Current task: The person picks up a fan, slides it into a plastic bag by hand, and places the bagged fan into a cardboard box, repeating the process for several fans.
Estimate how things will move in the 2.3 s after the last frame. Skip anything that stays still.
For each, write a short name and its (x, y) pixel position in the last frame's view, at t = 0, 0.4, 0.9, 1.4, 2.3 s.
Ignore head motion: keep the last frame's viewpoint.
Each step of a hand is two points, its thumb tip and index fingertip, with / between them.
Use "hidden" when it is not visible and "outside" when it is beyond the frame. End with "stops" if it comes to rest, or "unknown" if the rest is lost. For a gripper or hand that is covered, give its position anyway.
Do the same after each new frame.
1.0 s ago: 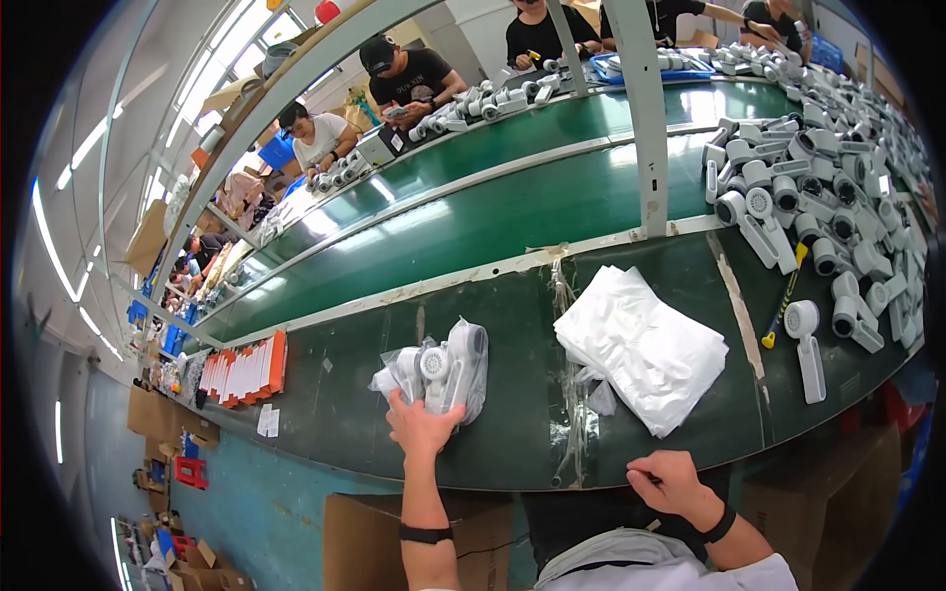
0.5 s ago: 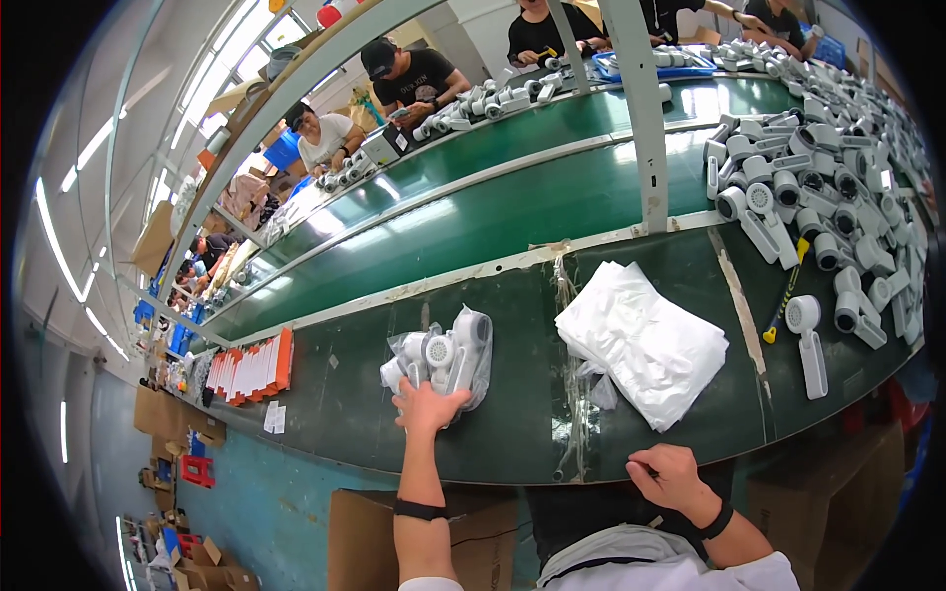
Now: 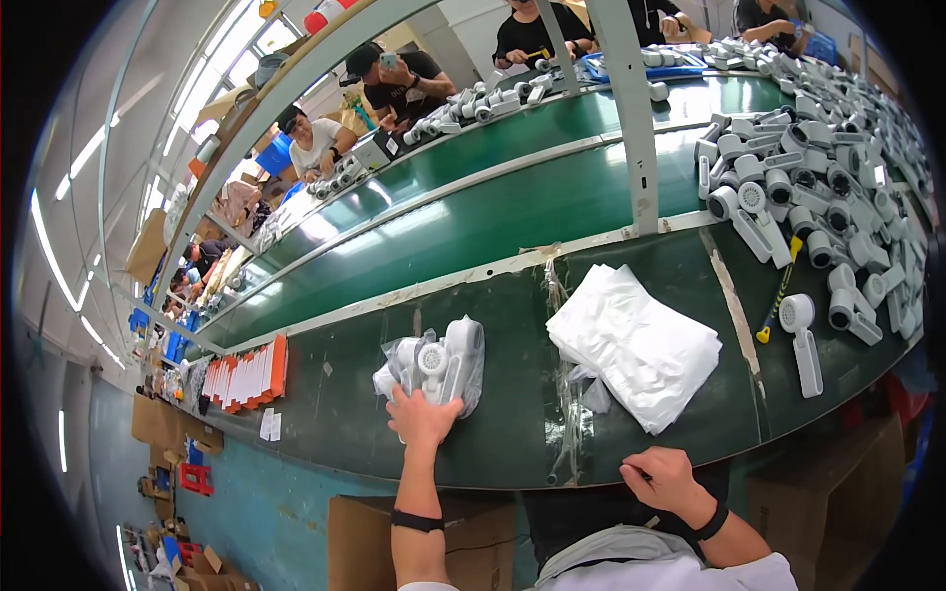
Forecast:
bundle of white fans in clear plastic bags: (432, 368) (426, 367) (347, 409) (359, 560) (479, 569)
left hand: (455, 403)/(420, 399) (451, 405)/(413, 398) (384, 447)/(343, 442) (384, 572)/(367, 585) (492, 578)/(478, 586)
right hand: (624, 467)/(629, 464) (624, 467)/(631, 463) (634, 459)/(638, 458) (583, 478)/(583, 478) (641, 465)/(648, 452)

